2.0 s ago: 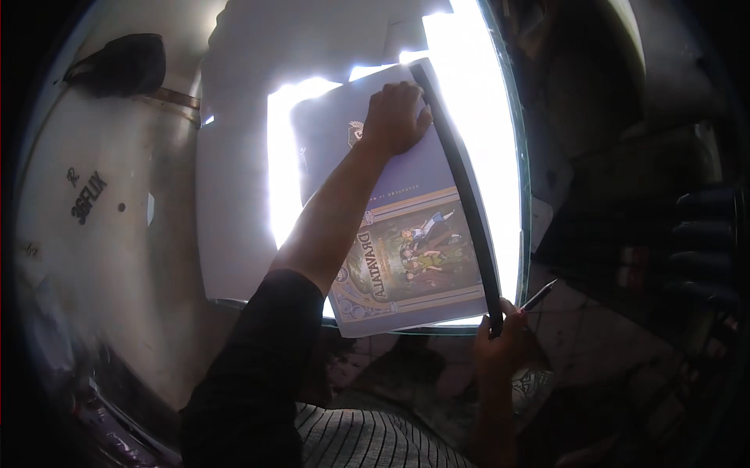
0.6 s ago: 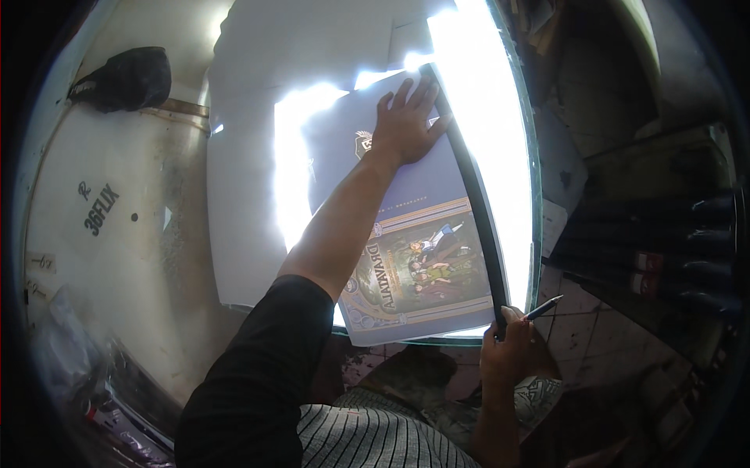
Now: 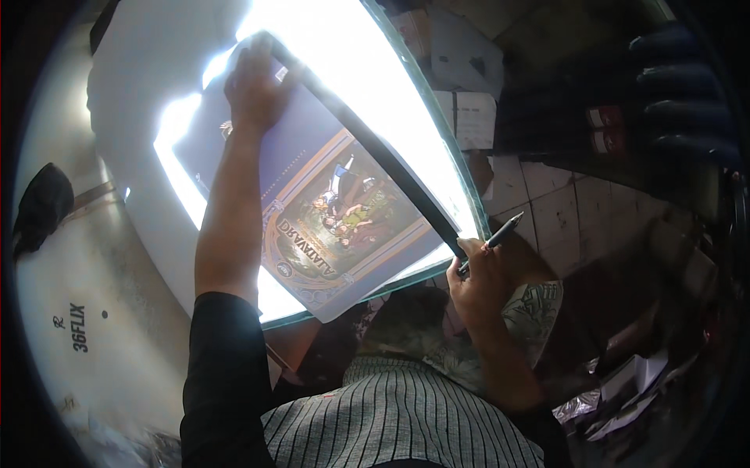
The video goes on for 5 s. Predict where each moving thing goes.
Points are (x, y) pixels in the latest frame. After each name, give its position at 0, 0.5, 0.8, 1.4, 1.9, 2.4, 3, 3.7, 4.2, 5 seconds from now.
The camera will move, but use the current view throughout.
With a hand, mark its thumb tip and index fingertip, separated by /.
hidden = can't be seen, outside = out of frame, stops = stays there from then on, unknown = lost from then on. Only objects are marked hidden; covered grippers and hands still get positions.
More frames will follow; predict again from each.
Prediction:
dark pen: (495, 240) (497, 247) (499, 246) (499, 245) (495, 242) (489, 259) stops
right hand: (460, 256)/(461, 236) (455, 261)/(464, 243) (454, 261)/(465, 242) (453, 261)/(465, 241) (452, 259)/(463, 242) (461, 283)/(461, 263) (461, 285)/(460, 266) stops

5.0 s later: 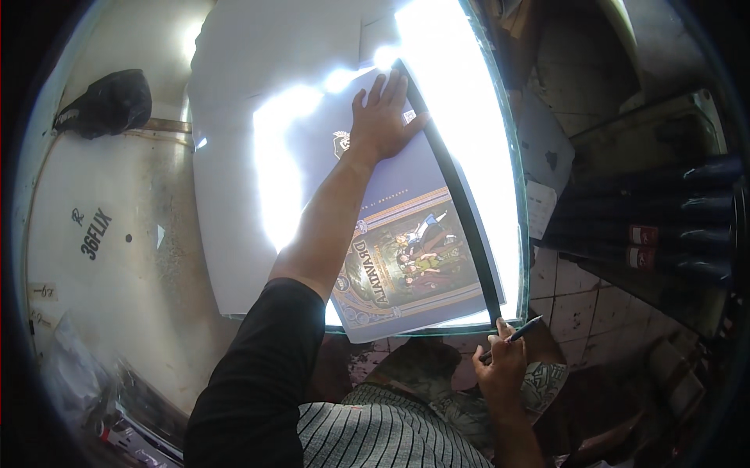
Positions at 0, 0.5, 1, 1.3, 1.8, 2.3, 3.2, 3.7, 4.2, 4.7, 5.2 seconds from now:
long dark metal ruler: (457, 191) (458, 197) (460, 207) (458, 194) (456, 183) (456, 186) (456, 189) (460, 193) (508, 177) (425, 230) (420, 232)
dark pen: (516, 335) (515, 334) (511, 335) (554, 306) (448, 64) (437, 65) (512, 293) (536, 284) (554, 301) (501, 330) (492, 329)
blue illustrated cover sheet with white back: (390, 202) (390, 202) (390, 202) (390, 202) (390, 202) (390, 202) (390, 202) (398, 215) (415, 214) stops
right hand: (483, 348)/(494, 336) (483, 347)/(494, 336) (481, 346)/(492, 337) (502, 339)/(520, 322) (421, 64)/(421, 54) (414, 62)/(416, 56) (501, 285)/(502, 274) (484, 294)/(535, 264) (545, 290)/(558, 281) (479, 326)/(493, 316) (471, 329)/(485, 315)

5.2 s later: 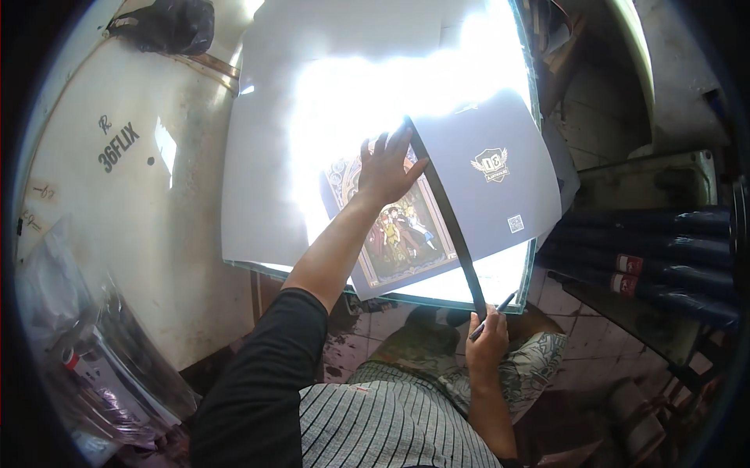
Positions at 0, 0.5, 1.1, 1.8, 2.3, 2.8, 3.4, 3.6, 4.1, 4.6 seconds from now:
dark pen: (493, 315) (494, 314) (497, 313) (483, 306) (483, 306) (488, 305) (485, 305) (484, 305) (487, 305) (465, 143)
left hand: (425, 158)/(406, 126) (426, 158)/(407, 124) (434, 174)/(406, 124) unknown
right hand: (474, 312)/(489, 300) (475, 312)/(488, 299) (478, 321)/(489, 302) (476, 323)/(472, 304) (475, 324)/(472, 308) (477, 319)/(474, 307) (479, 320)/(473, 308) (479, 321)/(472, 308) (476, 320)/(475, 308) (450, 137)/(446, 131)

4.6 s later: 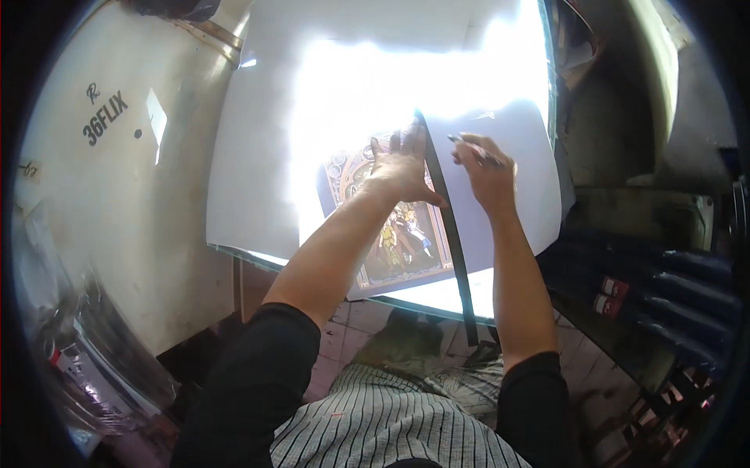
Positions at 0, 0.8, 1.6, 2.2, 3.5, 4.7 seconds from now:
long dark metal ruler: (450, 226) (450, 227) (446, 219) (440, 217) (439, 214) (441, 228)
dark pen: (478, 152) (495, 299) (470, 324) (469, 319) (467, 317) (463, 317)
right hand: (464, 144)/(460, 137) (478, 290)/(481, 281) (458, 332)/(461, 312) stops

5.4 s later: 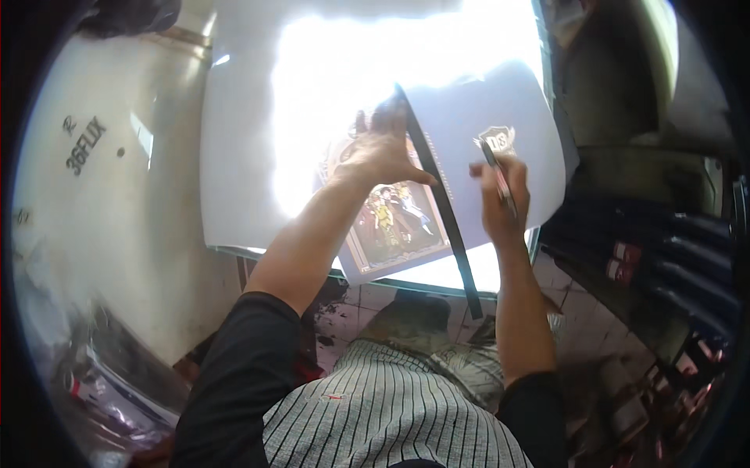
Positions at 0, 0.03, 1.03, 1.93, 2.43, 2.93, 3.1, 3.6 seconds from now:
long dark metal ruler: (443, 199) (442, 200) (432, 199) (536, 162) (588, 178) hidden hidden hidden
dark pen: (498, 175) (487, 158) (493, 320) hidden hidden hidden hidden hidden
blue illustrated cover sheet with white back: (442, 181) (442, 181) (442, 181) (444, 168) outside outside outside hidden
blue illustrated cover sheet with white back: hidden hidden hidden (225, 150) (225, 150) (225, 150) (230, 162) (367, 166)
left hand: (425, 179)/(392, 94) (430, 179)/(399, 94) (418, 176)/(382, 94) (370, 188)/(353, 169) outside (337, 30)/(307, 6) (266, 152)/(240, 127) (429, 178)/(407, 145)
right hand: (485, 176)/(488, 166) (473, 148)/(475, 139) (491, 305)/(488, 293) (535, 297)/(553, 285) (556, 322)/(573, 313) (548, 307)/(563, 303) (540, 303)/(555, 298) (519, 316)/(536, 312)

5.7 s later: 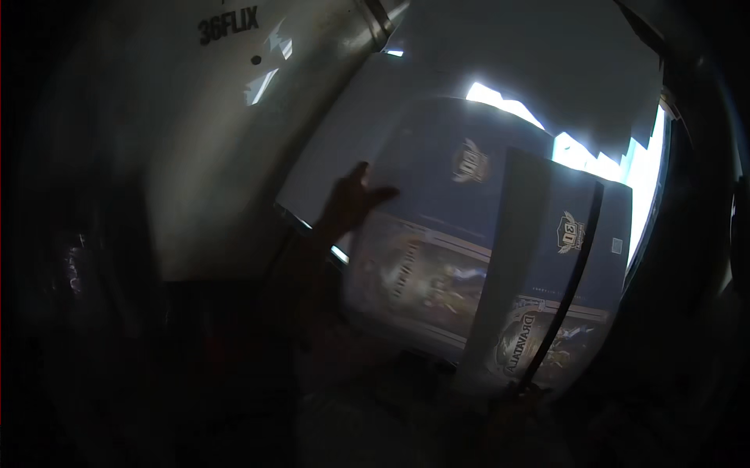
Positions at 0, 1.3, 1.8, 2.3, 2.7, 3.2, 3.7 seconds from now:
long dark metal ruler: (577, 281) (573, 295) (560, 287) (563, 302) stops
dark pen: hidden (533, 393) (516, 397) (509, 407) stops
blue illustrated cover sheet with white back: (548, 287) (507, 277) (519, 292) stops
blue illustrated cover sheet with white back: (434, 228) (411, 192) stops
left hand: (401, 186)/(382, 169) (510, 284)/(531, 245) (578, 253)/(592, 213) (574, 257)/(586, 215) stops
right hand: (511, 383)/(537, 378) (521, 385)/(537, 379) (504, 399)/(521, 383) (498, 399)/(511, 392) (498, 401)/(512, 391) (499, 403)/(509, 393) (497, 404)/(505, 394)

